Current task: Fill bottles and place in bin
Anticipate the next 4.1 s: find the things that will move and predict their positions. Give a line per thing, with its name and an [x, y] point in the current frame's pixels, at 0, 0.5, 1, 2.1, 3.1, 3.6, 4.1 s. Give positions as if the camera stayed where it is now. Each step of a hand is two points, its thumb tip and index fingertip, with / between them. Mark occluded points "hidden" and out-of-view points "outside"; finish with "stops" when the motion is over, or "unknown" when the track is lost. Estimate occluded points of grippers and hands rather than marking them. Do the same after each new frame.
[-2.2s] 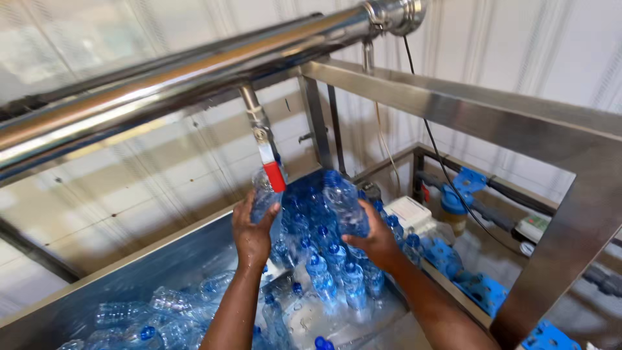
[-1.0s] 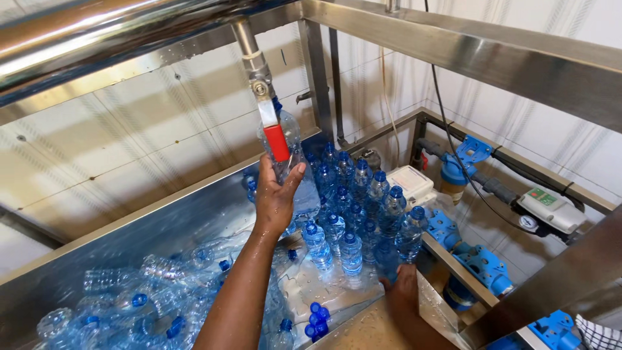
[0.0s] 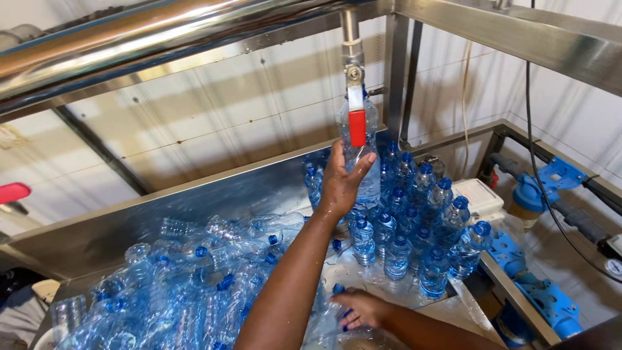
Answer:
clear plastic bottle with blue neck: [360, 156] [366, 167] [367, 169] [379, 177] [354, 191] [370, 270] [382, 268]
clear plastic bottle with blue neck: hidden [361, 267] [367, 271] [403, 149] [389, 137] [366, 160] [372, 154]
left hand: [370, 154]/[357, 138] [371, 156]/[355, 137] [371, 156]/[357, 138] [379, 152]/[367, 141] [364, 191]/[337, 175] [383, 273]/[367, 258] [393, 277]/[371, 252]
right hand: [328, 297]/[336, 298] [355, 271]/[362, 243] [359, 260]/[369, 236] [384, 152]/[417, 95] [379, 158]/[394, 117] [351, 176]/[360, 139] [357, 178]/[372, 144]

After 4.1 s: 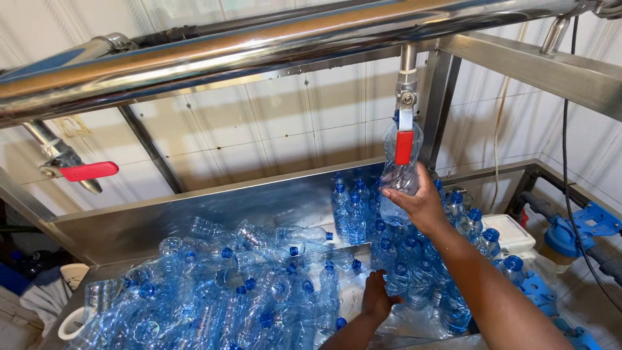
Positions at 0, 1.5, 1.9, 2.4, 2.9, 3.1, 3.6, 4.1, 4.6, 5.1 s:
clear plastic bottle with blue neck: [400, 170] [392, 179] [396, 183] [399, 181] [397, 182] [400, 183] [403, 186] [414, 189] [453, 202] [423, 311]
clear plastic bottle with blue neck: hidden [331, 222] [351, 221] [351, 217] [351, 216] [353, 214] [357, 213] [361, 204] [371, 175] [396, 177]
left hand: [407, 298]/[387, 271] [338, 244]/[321, 229] [374, 242]/[344, 222] [371, 238]/[345, 215] [375, 238]/[344, 210] [375, 234]/[343, 210] [368, 228]/[346, 208] [371, 212]/[345, 192] [391, 191]/[363, 169] [416, 190]/[388, 164]
right hand: [385, 191]/[401, 161] [376, 193]/[389, 171] [375, 196]/[388, 174] [377, 194]/[389, 169] [375, 194]/[387, 168] [382, 179]/[385, 160] [380, 181]/[386, 152] [385, 184]/[394, 160] [422, 202]/[438, 185] [403, 312]/[425, 290]

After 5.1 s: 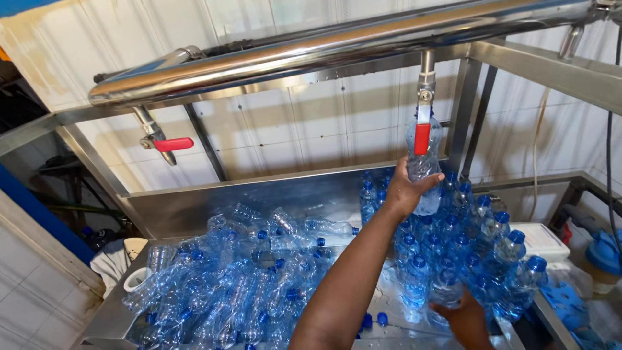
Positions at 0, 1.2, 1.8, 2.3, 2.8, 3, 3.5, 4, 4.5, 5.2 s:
clear plastic bottle with blue neck: [445, 295] [457, 307] stops
clear plastic bottle with blue neck: [424, 165] [429, 170] [430, 165] [427, 161] [423, 162] [420, 166] [422, 167] [423, 171] [418, 174] [382, 245]
clear plastic bottle with blue neck: hidden hidden hidden hidden hidden [404, 268] [459, 197] [460, 202] [457, 180] [425, 167]
left hand: [441, 175]/[418, 155] [443, 179]/[423, 162] [449, 181]/[423, 164] [444, 178]/[421, 161] [434, 179]/[415, 160] [429, 184]/[406, 160] [434, 183]/[404, 162] [435, 184]/[411, 162] [433, 187]/[409, 169] [396, 259]/[366, 237]
right hand: [426, 299]/[451, 283] [518, 214]/[523, 201] [424, 244]/[423, 246] [282, 293]/[290, 277] [351, 306]/[349, 281] [390, 267]/[398, 263] [434, 220]/[455, 206] [460, 233]/[452, 219] [441, 204]/[471, 179] [409, 187]/[421, 167]

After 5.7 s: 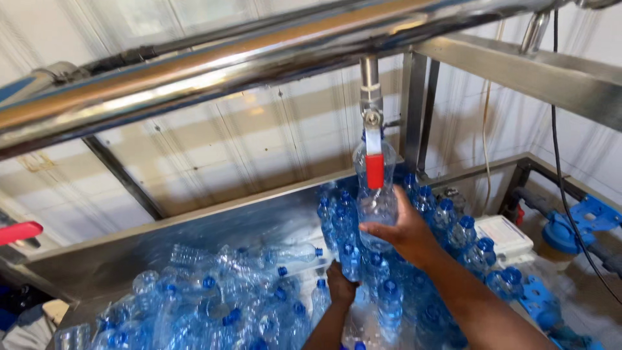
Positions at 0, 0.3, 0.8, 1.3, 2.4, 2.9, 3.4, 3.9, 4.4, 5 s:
clear plastic bottle with blue neck: [351, 264] [351, 283] [351, 283] [351, 283] [351, 283] [351, 283] [351, 283] hidden hidden hidden
clear plastic bottle with blue neck: [376, 194] [371, 200] [382, 203] [380, 215] [377, 224] [364, 202] [374, 218] [391, 254] [380, 234] [351, 303]
clear plastic bottle with blue neck: hidden hidden hidden hidden [221, 293] [377, 231] [413, 200] [425, 204] [418, 189] [380, 200]
left hand: [364, 280]/[338, 259] [316, 221]/[307, 213] [378, 168]/[349, 145] [380, 190]/[342, 149] [240, 324]/[249, 320] [357, 299]/[340, 255] [380, 228]/[343, 203] [395, 216]/[374, 190] [387, 203]/[366, 183] [364, 304]/[353, 291]
right hand: [362, 227]/[378, 187] [350, 221]/[371, 185] [354, 219]/[379, 181] [357, 225]/[374, 192] [358, 231]/[376, 194] [402, 270]/[379, 189] [406, 233]/[396, 211] [412, 242]/[429, 205] [413, 220]/[433, 179] [360, 237]/[380, 195]

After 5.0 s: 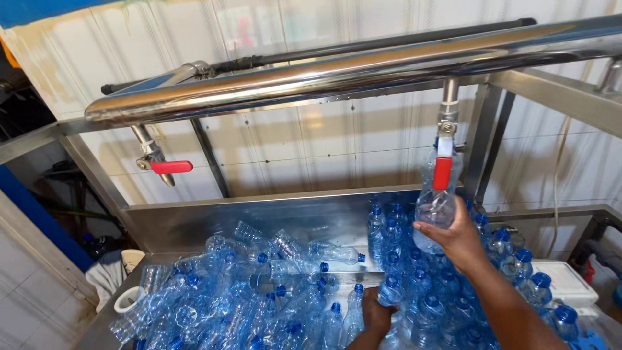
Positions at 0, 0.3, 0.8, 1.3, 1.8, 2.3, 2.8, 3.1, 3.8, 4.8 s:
clear plastic bottle with blue neck: [437, 199] [440, 201] [439, 203] [443, 205] [432, 203] [429, 205] [428, 189] [432, 204] [436, 208] [436, 207]
clear plastic bottle with blue neck: [335, 254] [335, 254] [335, 254] [339, 246] [345, 230] [422, 281] [462, 245] [473, 253] [514, 231] [509, 219]
left hand: [400, 309]/[391, 295] [407, 302]/[398, 289] [361, 277]/[362, 273] [353, 253]/[355, 245] [353, 238]/[341, 214] [400, 251]/[399, 220] [431, 210]/[407, 192] [453, 199]/[435, 189] [453, 198]/[435, 187] [449, 196]/[437, 178]
right hand: [414, 226]/[437, 196] [417, 227]/[443, 199] [416, 224]/[453, 195] [423, 225]/[460, 199] [414, 225]/[435, 197] [422, 229]/[431, 194] [441, 256]/[438, 218] [455, 259]/[455, 222] [482, 225]/[485, 201] [464, 233]/[494, 195]

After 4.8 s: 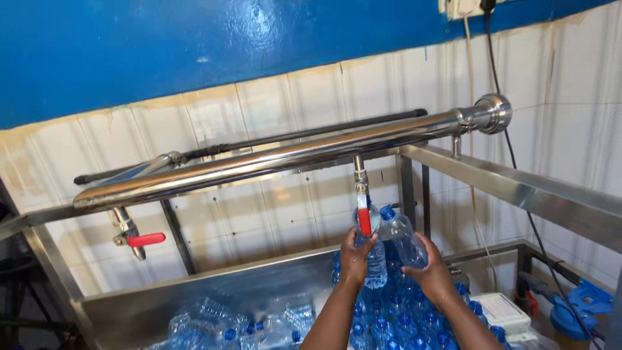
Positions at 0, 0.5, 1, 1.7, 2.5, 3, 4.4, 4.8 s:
clear plastic bottle with blue neck: [370, 245] [368, 347] outside hidden hidden hidden hidden hidden
clear plastic bottle with blue neck: [404, 240] [383, 240] [378, 248] [376, 247] [371, 244] [366, 244] [370, 244] [372, 246]
clear plastic bottle with blue neck: hidden hidden outside outside outside [327, 298] [404, 248] [404, 248]
left hand: [376, 234]/[368, 223] [380, 348]/[362, 330] outside outside outside [333, 335]/[320, 296] [386, 238]/[370, 233] [385, 238]/[368, 234]
right hand: [399, 266]/[416, 233] [375, 264]/[390, 233] [371, 268]/[386, 243] [370, 264]/[384, 242] [366, 264]/[379, 240] [366, 278]/[376, 242] [392, 280]/[398, 252] [396, 279]/[409, 252]

